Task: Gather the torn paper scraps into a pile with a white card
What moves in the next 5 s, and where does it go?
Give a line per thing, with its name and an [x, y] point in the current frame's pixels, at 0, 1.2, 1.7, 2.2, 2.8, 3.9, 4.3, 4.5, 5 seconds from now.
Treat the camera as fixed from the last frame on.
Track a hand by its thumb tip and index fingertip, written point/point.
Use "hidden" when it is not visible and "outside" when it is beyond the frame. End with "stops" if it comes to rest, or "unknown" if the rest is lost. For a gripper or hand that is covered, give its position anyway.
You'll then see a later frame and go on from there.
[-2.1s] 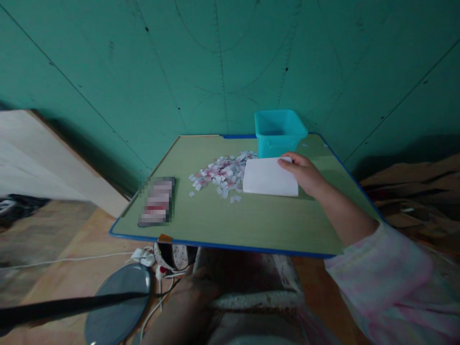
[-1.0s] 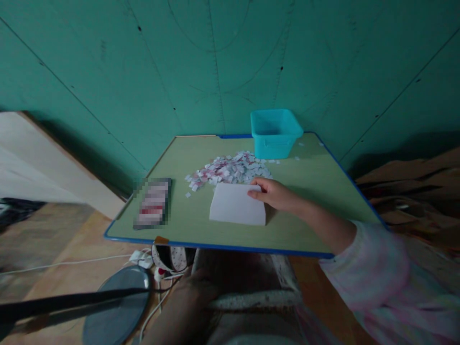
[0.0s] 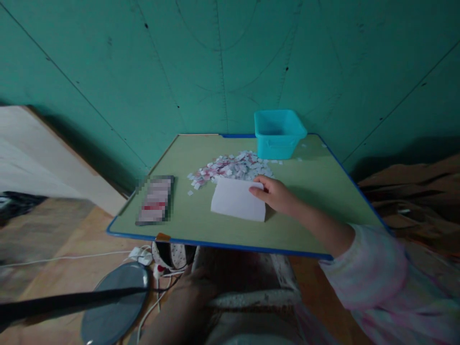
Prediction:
white card: [239, 199] [234, 230] [253, 171] [266, 171] [256, 176] [253, 188] [253, 193] [253, 201] [264, 178]
torn paper scraps: [231, 168] [223, 175] [223, 175] [223, 175] [222, 173] [229, 168] [231, 168] [228, 171] [228, 171]
right hand: [250, 190]/[254, 192] [245, 219]/[252, 216] [269, 165]/[269, 166] [276, 160]/[277, 161] [267, 167]/[266, 166] [261, 176]/[262, 179] [260, 179]/[261, 182] [259, 183]/[260, 186] [273, 165]/[275, 168]

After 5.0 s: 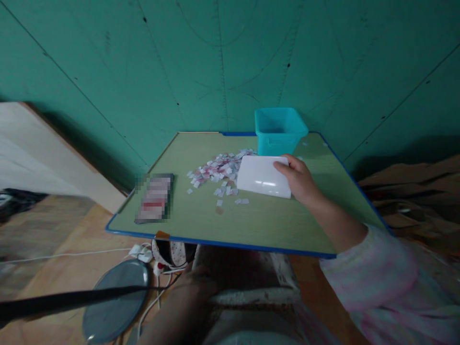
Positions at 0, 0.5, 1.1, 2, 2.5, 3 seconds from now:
white card: [264, 176] [246, 180] [243, 191] [240, 202] [241, 210] [242, 212]
right hand: [273, 163]/[275, 167] [257, 176]/[256, 177] [254, 183]/[255, 186] [250, 194]/[249, 192] [251, 203]/[252, 200] [252, 203]/[253, 201]

